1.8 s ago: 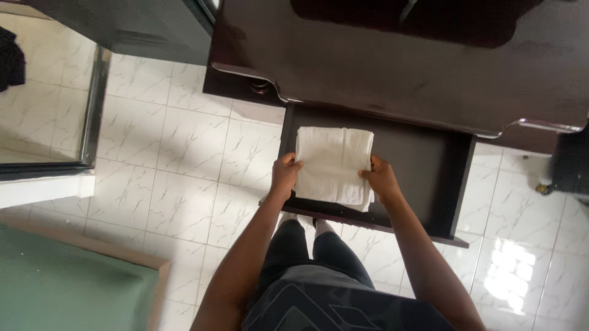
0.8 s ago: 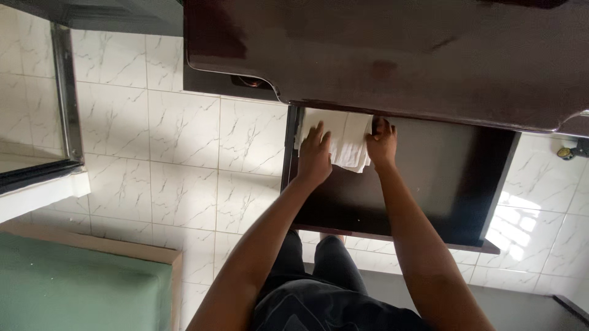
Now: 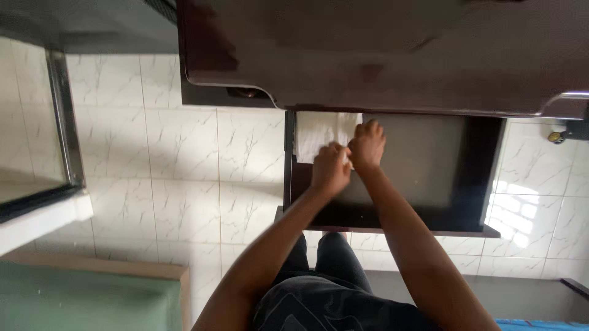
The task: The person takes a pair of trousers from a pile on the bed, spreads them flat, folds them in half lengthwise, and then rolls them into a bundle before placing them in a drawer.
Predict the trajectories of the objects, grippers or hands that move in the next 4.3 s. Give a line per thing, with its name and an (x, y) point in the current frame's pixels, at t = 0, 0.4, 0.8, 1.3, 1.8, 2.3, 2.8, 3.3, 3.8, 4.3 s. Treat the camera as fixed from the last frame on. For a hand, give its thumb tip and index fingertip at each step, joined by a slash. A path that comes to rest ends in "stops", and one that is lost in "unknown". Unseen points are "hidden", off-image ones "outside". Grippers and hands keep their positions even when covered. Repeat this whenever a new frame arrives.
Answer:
left hand: (347, 164)/(347, 153) (412, 250)/(420, 253) outside/(442, 311) outside outside outside outside outside outside outside
right hand: (359, 141)/(362, 131) (359, 162)/(360, 151) (371, 174)/(373, 164) (401, 191)/(405, 176) (470, 235)/(472, 230) (544, 306)/(544, 303) outside outside outside outside

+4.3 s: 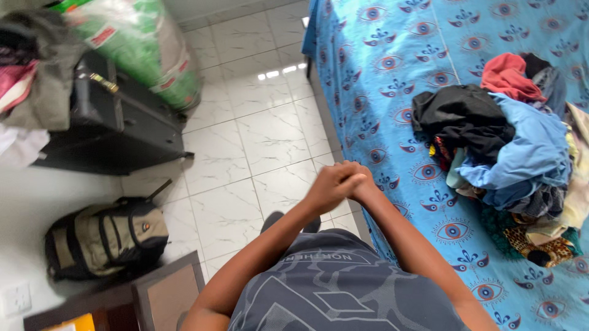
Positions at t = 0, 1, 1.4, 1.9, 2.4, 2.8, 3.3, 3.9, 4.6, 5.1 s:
dark grey trousers: (451, 111) (451, 111) (451, 111) (451, 111) (448, 108) (469, 85) (472, 64) (406, 51) (369, 7) outside
left hand: (361, 178)/(360, 178) (353, 82)/(339, 89) (374, 78)/(360, 84) (416, 74)/(404, 80) (433, 77)/(422, 84) (446, 81)/(441, 80) (488, 46)/(494, 45) outside/(435, 2) outside outside
right hand: (335, 181)/(337, 173) (345, 122)/(356, 120) (370, 121)/(381, 120) (430, 113)/(440, 112) (459, 113)/(469, 111) (508, 80)/(512, 68) (541, 5)/outside outside outside outside

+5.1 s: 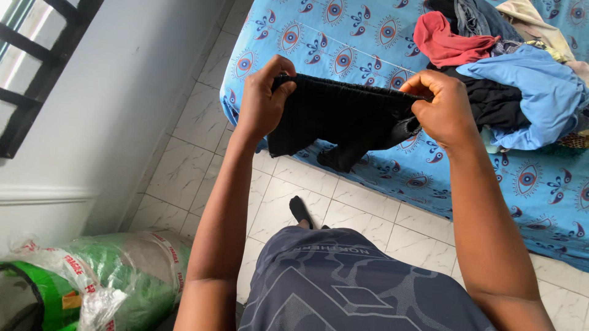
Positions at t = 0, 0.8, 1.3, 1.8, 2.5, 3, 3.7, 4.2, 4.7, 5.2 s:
dark grey trousers: (342, 115) (349, 150) (344, 177) (327, 210) (250, 211) (259, 190) (286, 172) (278, 185) (283, 191) (278, 204)
left hand: (295, 86)/(290, 74) (257, 106)/(271, 104) (223, 125)/(244, 125) (194, 126)/(203, 131) (148, 199)/(128, 200) (181, 151)/(164, 162) (217, 176)/(226, 175) (208, 178)/(212, 171) (215, 206)/(226, 192) (202, 209)/(209, 196)
right hand: (414, 103)/(403, 93) (498, 149)/(465, 144) (452, 192)/(462, 181) (391, 253)/(400, 259) (364, 229)/(370, 202) (331, 200)/(348, 187) (339, 174)/(332, 153) (336, 210)/(336, 191) (330, 226)/(327, 212) (324, 214)/(326, 214)

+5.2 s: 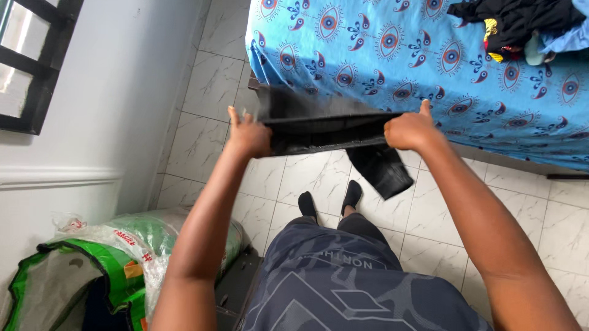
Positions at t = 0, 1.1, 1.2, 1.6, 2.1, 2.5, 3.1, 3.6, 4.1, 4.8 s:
dark grey trousers: (336, 136) (328, 75) (327, 76) (331, 87) (344, 92) (366, 62) outside outside outside outside
left hand: (263, 148)/(265, 137) (230, 34)/(226, 39) (236, 38)/(222, 33) (221, 27)/(219, 19) (240, 33)/(230, 21) outside outside outside outside outside
right hand: (389, 134)/(388, 136) (430, 60)/(429, 40) (438, 63)/(445, 38) (464, 48)/(461, 41) (507, 40)/(491, 40) (536, 7)/(527, 9) outside outside outside outside

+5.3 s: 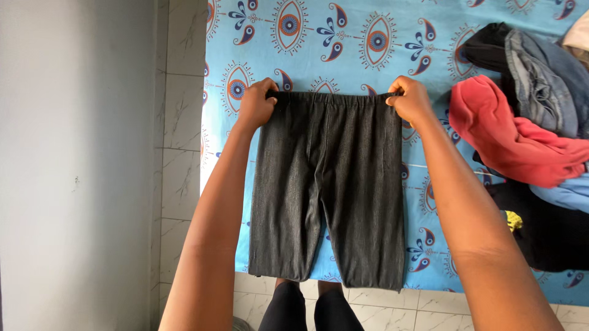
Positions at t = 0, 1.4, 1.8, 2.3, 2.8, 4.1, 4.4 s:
dark grey trousers: (327, 179) (329, 178) (330, 173) (331, 156) (331, 127) (333, 145) (330, 144)
left hand: (276, 99)/(276, 89) (279, 105)/(285, 100) (276, 86)/(283, 84) (277, 54)/(283, 50) (299, 55)/(288, 39) (264, 260)/(255, 260) (244, 263)/(240, 260)
right hand: (388, 102)/(391, 95) (366, 105)/(366, 94) (370, 93)/(370, 85) (383, 66)/(381, 62) (379, 66)/(388, 42) (388, 267)/(398, 267) (413, 277)/(423, 272)

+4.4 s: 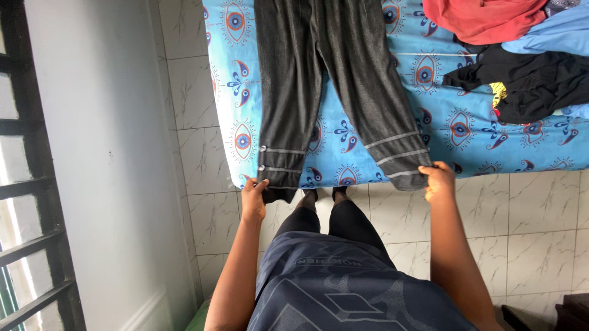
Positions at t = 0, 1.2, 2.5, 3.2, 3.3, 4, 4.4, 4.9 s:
dark grey trousers: (322, 57) (325, 60) (326, 63) (327, 65) (327, 63) (328, 60) (329, 61) (329, 70)
left hand: (267, 181)/(263, 181) (245, 194)/(239, 190) (345, 103)/(343, 107) (314, 50)/(316, 37) (311, 37)/(309, 14) (323, 31)/(310, 5) (323, 30)/(310, 4) (310, 16)/outside
right hand: (419, 168)/(428, 163) (441, 169)/(450, 159) (421, 77)/(422, 78) (387, 27)/(391, 30) (385, 26)/(392, 27) (390, 5)/outside outside outside

